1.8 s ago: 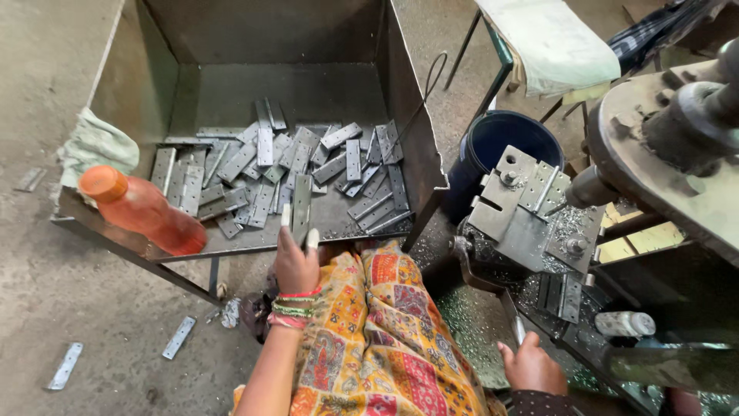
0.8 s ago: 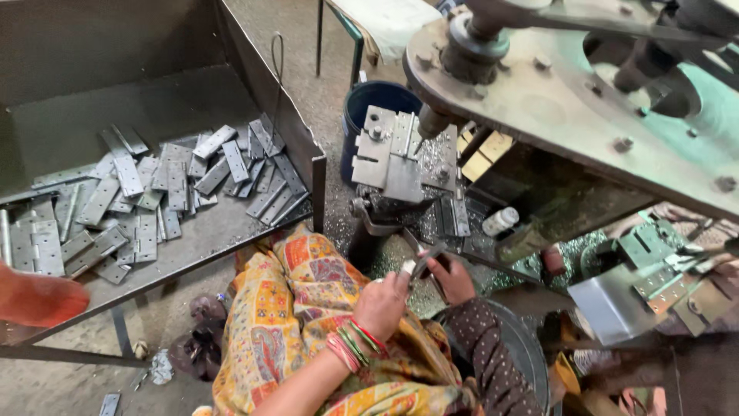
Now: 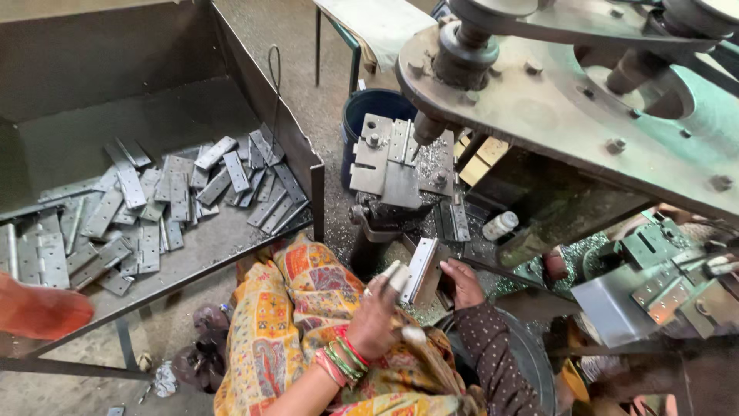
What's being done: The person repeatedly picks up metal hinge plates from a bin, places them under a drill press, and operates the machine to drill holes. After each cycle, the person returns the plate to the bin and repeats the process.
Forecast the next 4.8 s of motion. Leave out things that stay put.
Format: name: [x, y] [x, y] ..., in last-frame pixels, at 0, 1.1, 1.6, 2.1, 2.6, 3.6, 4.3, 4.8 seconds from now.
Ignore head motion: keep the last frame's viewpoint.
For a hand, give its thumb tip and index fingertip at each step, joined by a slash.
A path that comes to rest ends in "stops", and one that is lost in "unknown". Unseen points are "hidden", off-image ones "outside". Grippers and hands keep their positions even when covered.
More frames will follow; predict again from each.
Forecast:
steel hinge plate: [404, 142] [404, 142] [395, 108] hidden hidden hidden hidden hidden
steel hinge plate: [420, 272] [397, 159] [391, 156] [394, 154] [394, 150] [398, 125] [398, 186] [373, 154]
metal drill press lever: [410, 246] [408, 248] [406, 255] [405, 264] [399, 269] [398, 263] [409, 254] [409, 255]
left hand: [398, 313]/[398, 276] [389, 183]/[388, 175] [386, 179]/[384, 176] [389, 179]/[384, 177] [389, 176]/[383, 169] [389, 150]/[387, 152] [391, 204]/[390, 196] [393, 174]/[392, 160]
right hand: [445, 264]/[440, 261] [406, 262]/[417, 254] [401, 269]/[413, 268] [399, 273]/[412, 270] [393, 276]/[407, 265] [393, 271]/[403, 268] [404, 262]/[417, 273] [402, 262]/[414, 272]

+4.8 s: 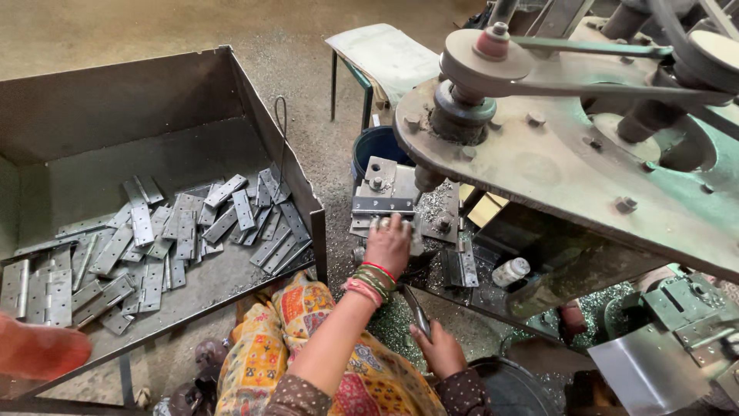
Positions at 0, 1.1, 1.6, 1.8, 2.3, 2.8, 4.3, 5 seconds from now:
steel hinge plate: [383, 213] [400, 221] [402, 209] [402, 214] [405, 194] [404, 187] [398, 199] [398, 199]
steel hinge plate: hidden hidden hidden hidden hidden hidden [247, 233] [364, 251]
metal drill press lever: [420, 318] [405, 331] [411, 333] stops
left hand: [404, 233]/[403, 219] [392, 253]/[388, 250] [396, 233]/[390, 225] [393, 241]/[389, 235] [395, 233]/[394, 231] [393, 220]/[392, 221] [241, 263]/[231, 255] [378, 282]/[361, 261]
right hand: [413, 326]/[426, 337] [397, 343]/[414, 332] [404, 340]/[417, 334] [398, 342]/[410, 337] [400, 344]/[413, 340] [403, 343]/[417, 338] [396, 355]/[414, 357] [400, 353]/[422, 351]

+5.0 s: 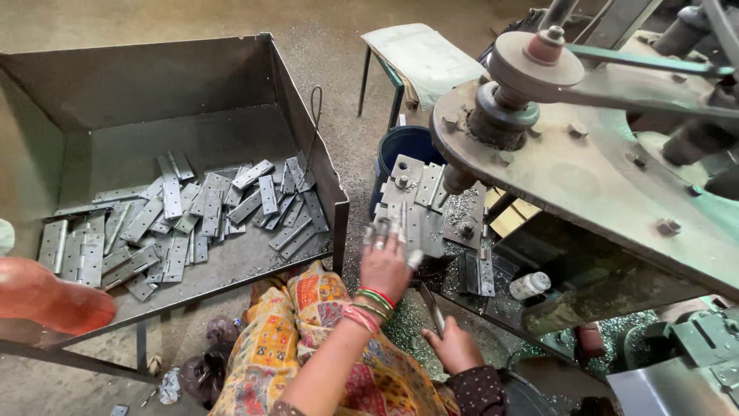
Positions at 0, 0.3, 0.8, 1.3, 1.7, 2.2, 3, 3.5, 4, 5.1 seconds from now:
steel hinge plate: [435, 186] [435, 186] [435, 181] [437, 177] [436, 169] hidden hidden hidden hidden hidden
steel hinge plate: [402, 225] [428, 222] [426, 227] [427, 222] [428, 210] [425, 212] [434, 190] [434, 182] [430, 206] [430, 236]
metal drill press lever: [435, 315] [435, 315] [432, 324] [420, 333] [429, 328] [432, 323] [421, 333] [427, 332] [434, 321] [435, 323]
left hand: [413, 257]/[397, 235] [428, 252]/[420, 239] [424, 250]/[417, 240] [419, 244]/[415, 235] [421, 234]/[418, 225] [420, 233]/[417, 230] [424, 226]/[421, 222] [424, 212]/[422, 209] [422, 244]/[415, 243] [428, 260]/[419, 233]
right hand: [424, 331]/[446, 332] [425, 331]/[446, 336] [420, 339]/[438, 341] [410, 343]/[424, 337] [421, 339]/[435, 344] [422, 340]/[437, 344] [414, 342]/[425, 337] [420, 341]/[432, 339] [427, 329]/[439, 342] [424, 331]/[440, 346]

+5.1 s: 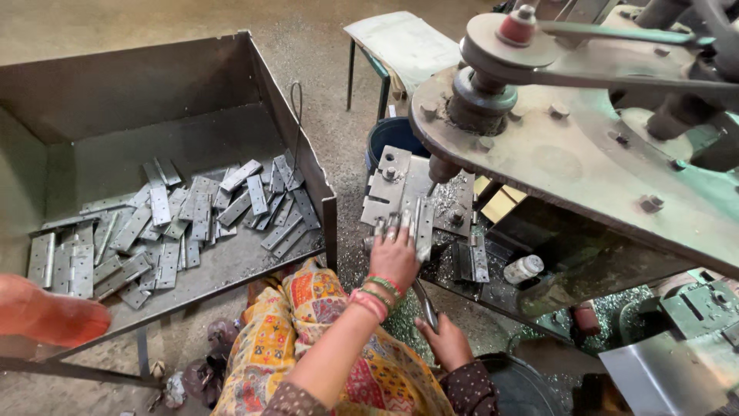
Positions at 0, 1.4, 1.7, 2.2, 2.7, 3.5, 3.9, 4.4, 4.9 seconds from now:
steel hinge plate: [417, 225] [415, 206] [418, 200] [422, 187] [423, 179] stops
metal drill press lever: [428, 311] [427, 315] [417, 324] [423, 323] [428, 316] [418, 324] [433, 313] [436, 309] [434, 307]
left hand: [417, 250]/[407, 223] [407, 235]/[403, 227] [410, 222]/[405, 212] [412, 218]/[411, 213] [409, 212]/[408, 210] [412, 209]/[411, 208] [349, 226]/[341, 212] [287, 241]/[272, 223] [280, 242]/[270, 228]
right hand: [418, 320]/[435, 334] [415, 330]/[430, 334] [409, 333]/[423, 331] [414, 331]/[428, 331] [419, 332]/[435, 339] [410, 333]/[423, 326] [423, 331]/[438, 332] [424, 321]/[441, 332] [423, 323]/[438, 330]

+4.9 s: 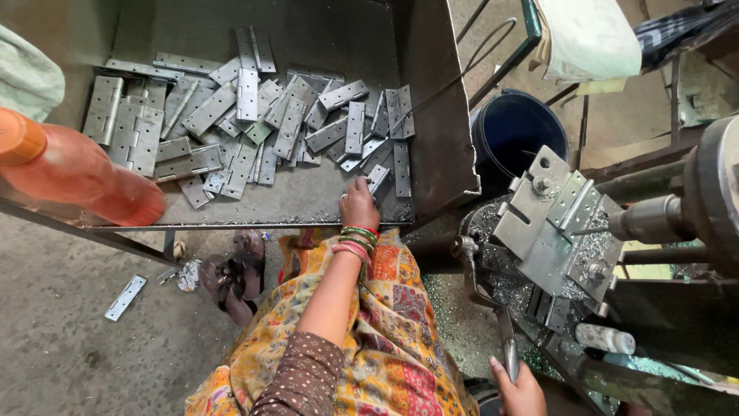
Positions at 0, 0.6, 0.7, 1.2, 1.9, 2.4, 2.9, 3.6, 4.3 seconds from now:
steel hinge plate: [374, 181] [359, 191] [356, 192] [342, 201] [540, 235] [558, 269] [560, 266] [565, 246] [581, 230]
metal drill press lever: [508, 348] [512, 348] [510, 349] [509, 352] [501, 356] [513, 358] [469, 351] [472, 351] [493, 354]
left hand: [366, 202]/[362, 181] [392, 173]/[395, 169] [389, 169]/[390, 165] [356, 187]/[335, 177] [519, 252]/[515, 225] [544, 294]/[539, 276] [542, 287]/[540, 271] [537, 277]/[533, 267] [543, 261]/[542, 252]
right hand: [492, 361]/[501, 370] [494, 361]/[501, 364] [494, 361]/[500, 365] [491, 362]/[499, 372] [484, 368]/[498, 381] [496, 367]/[515, 375] [459, 358]/[472, 356] [462, 363]/[475, 358] [477, 368]/[489, 375]

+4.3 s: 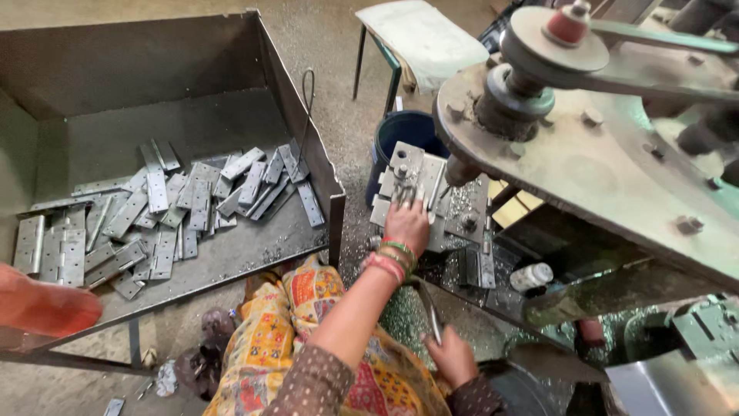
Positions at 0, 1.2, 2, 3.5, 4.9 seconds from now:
steel hinge plate: [436, 185] [433, 236] [413, 213] [430, 202] [442, 175]
metal drill press lever: [434, 320] [435, 317] [436, 320] [422, 330] [446, 315]
left hand: [419, 219]/[420, 214] [424, 247]/[419, 233] [416, 225]/[394, 206] [420, 233]/[417, 226] [391, 245]/[385, 237]
right hand: [424, 337]/[439, 341] [425, 329]/[441, 338] [427, 329]/[441, 341] [414, 340]/[426, 341] [441, 326]/[453, 330]

